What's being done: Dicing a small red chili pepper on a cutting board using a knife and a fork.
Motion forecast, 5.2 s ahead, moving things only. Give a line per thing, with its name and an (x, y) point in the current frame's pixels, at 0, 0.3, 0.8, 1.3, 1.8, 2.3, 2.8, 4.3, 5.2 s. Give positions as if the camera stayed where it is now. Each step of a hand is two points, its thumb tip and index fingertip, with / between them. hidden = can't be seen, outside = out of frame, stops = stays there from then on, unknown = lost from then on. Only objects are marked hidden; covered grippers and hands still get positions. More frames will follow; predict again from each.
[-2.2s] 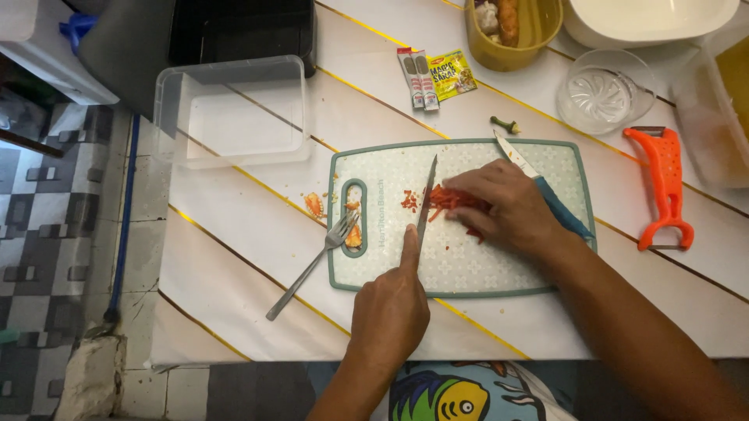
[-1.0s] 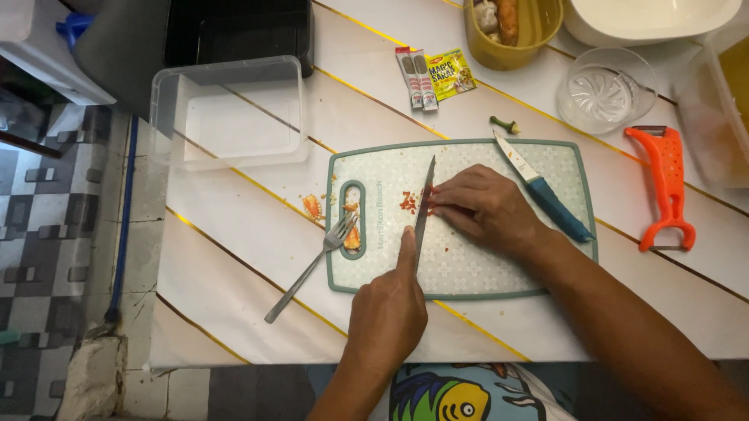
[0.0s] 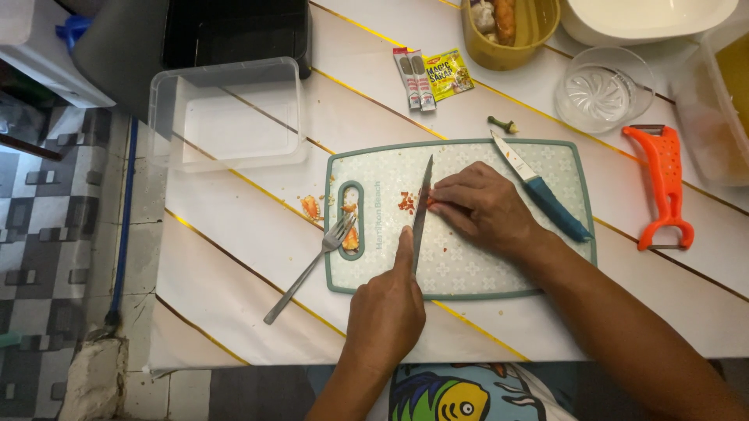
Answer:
left hand: (409, 281)/(405, 229) (406, 283)/(403, 230) (409, 290)/(405, 230) (406, 299)/(413, 233) (400, 301)/(409, 233) (406, 293)/(412, 233) (404, 290)/(415, 223) (408, 287)/(406, 232) (412, 297)/(416, 235)

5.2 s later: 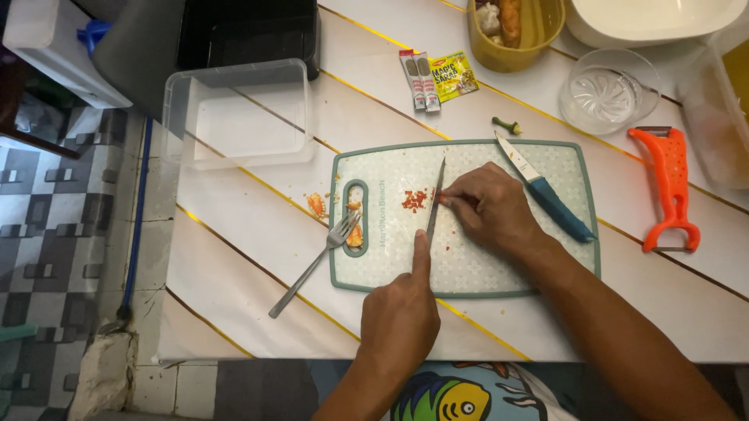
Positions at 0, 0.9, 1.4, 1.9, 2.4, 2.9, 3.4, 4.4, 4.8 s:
bunch of red chili strips: (445, 198) (447, 198) (449, 196) (461, 203) (452, 198) (447, 199) (449, 198) stops

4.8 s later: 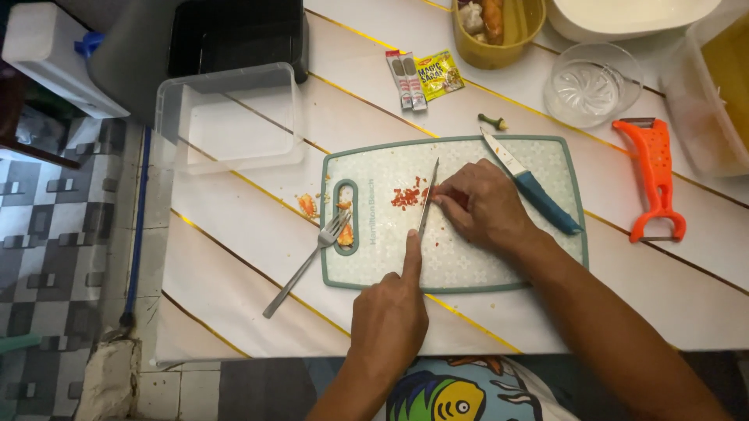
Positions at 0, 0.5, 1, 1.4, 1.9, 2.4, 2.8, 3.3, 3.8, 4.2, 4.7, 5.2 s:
bunch of red chili strips: (438, 194) (438, 200) (441, 199) (439, 198) (441, 200) (463, 216) (466, 204) (461, 198) (462, 196) (449, 193) stops
right hand: (434, 199)/(434, 195) (439, 201)/(432, 198) (438, 200)/(439, 197) (438, 201)/(444, 202) (440, 202)/(448, 203) (455, 196)/(448, 180) (459, 229)/(459, 182) (450, 224)/(450, 182) (447, 217)/(457, 172) (453, 195)/(458, 195) (439, 218)/(443, 170) (434, 218)/(437, 185)

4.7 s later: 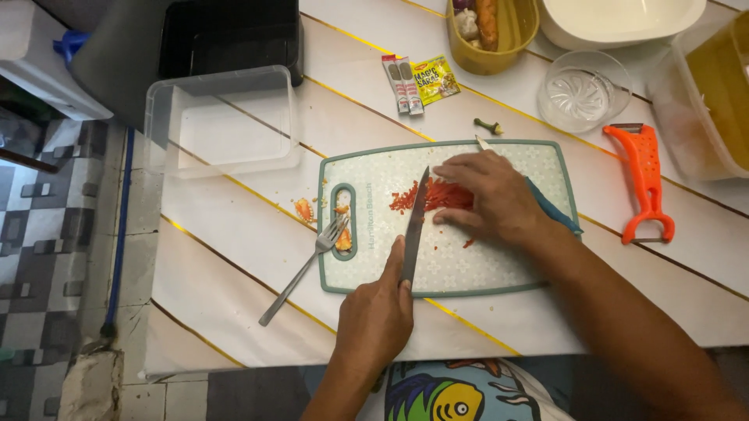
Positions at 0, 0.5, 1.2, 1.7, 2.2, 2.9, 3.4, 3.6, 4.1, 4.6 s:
long steel kitchen knife: (415, 220) (414, 222) (414, 220) (412, 219) (416, 213) (407, 215) (421, 212) (421, 205) (421, 208) (426, 204)
bunch of red chili strips: (448, 196) (445, 200) (444, 200) (432, 200) stops
left hand: (407, 287)/(400, 237) (404, 290)/(397, 240) (404, 288)/(397, 240) (404, 290)/(395, 239) (403, 287)/(401, 237) (395, 284)/(393, 235) (400, 295)/(407, 235) (398, 286)/(408, 223) (408, 285)/(407, 232) (401, 288)/(410, 224)
right hand: (434, 220)/(437, 171) (429, 220)/(432, 187) (433, 213)/(425, 189) (424, 201)/(429, 201) (425, 202)/(428, 198) (426, 200)/(429, 200) (428, 198)/(433, 203) (425, 201)/(430, 201) (431, 200)/(433, 204) (432, 200)/(434, 201)

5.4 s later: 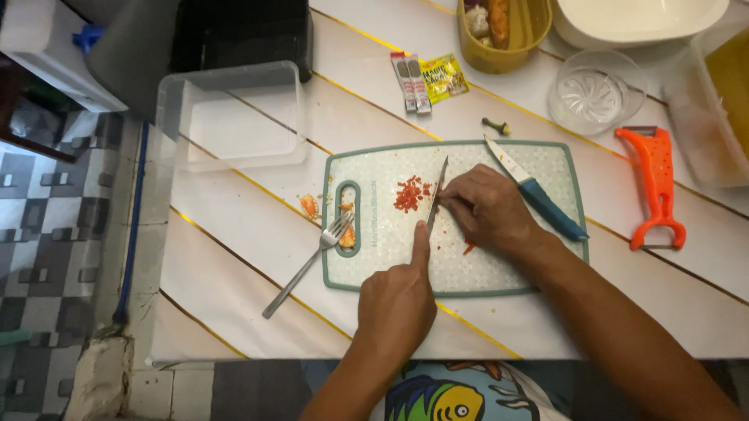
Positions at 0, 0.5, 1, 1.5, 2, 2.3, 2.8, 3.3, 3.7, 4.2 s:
long steel kitchen knife: (435, 206) (424, 211) (436, 205) (435, 207) (436, 210) (440, 206) (421, 215) stops
bunch of red chili strips: (445, 199) (446, 199) (448, 199) (453, 200) (452, 202) (454, 202) (478, 212) (462, 197) (447, 196) (448, 199)
left hand: (409, 292)/(418, 225) (414, 282)/(410, 232) (406, 288)/(419, 225) (416, 281)/(418, 230) (414, 290)/(420, 233) (412, 289)/(423, 226) (410, 284)/(404, 235) stops
right hand: (442, 197)/(445, 201) (445, 199)/(443, 200) (445, 195)/(447, 200) (451, 195)/(445, 196) (451, 199)/(447, 197) (453, 199)/(451, 199) (475, 260)/(463, 177) (447, 214)/(452, 171) (437, 201)/(433, 184) (440, 201)/(440, 193)

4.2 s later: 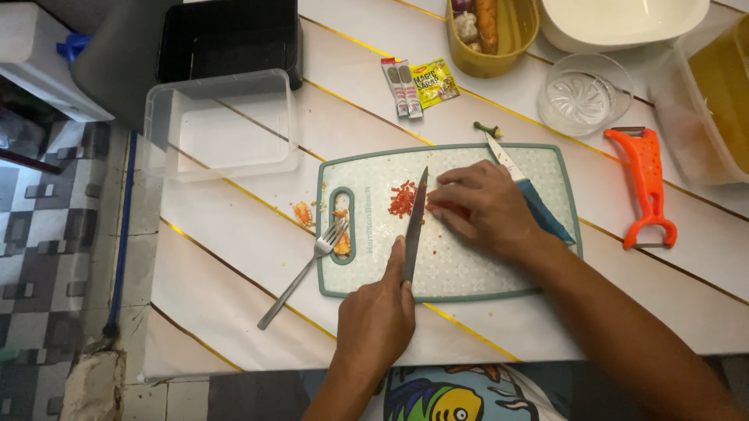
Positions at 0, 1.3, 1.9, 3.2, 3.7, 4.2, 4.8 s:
long steel kitchen knife: (415, 220) (416, 219) (417, 219) (425, 220) (417, 215) (428, 211) (411, 216)
left hand: (406, 288)/(399, 238) (408, 288)/(399, 238) (409, 289)/(400, 239) (407, 306)/(412, 243) (410, 287)/(403, 236) (414, 291)/(414, 237) (403, 285)/(396, 236)
right hand: (431, 208)/(431, 200) (433, 205)/(431, 191) (431, 206)/(425, 185) (433, 201)/(437, 204) stops

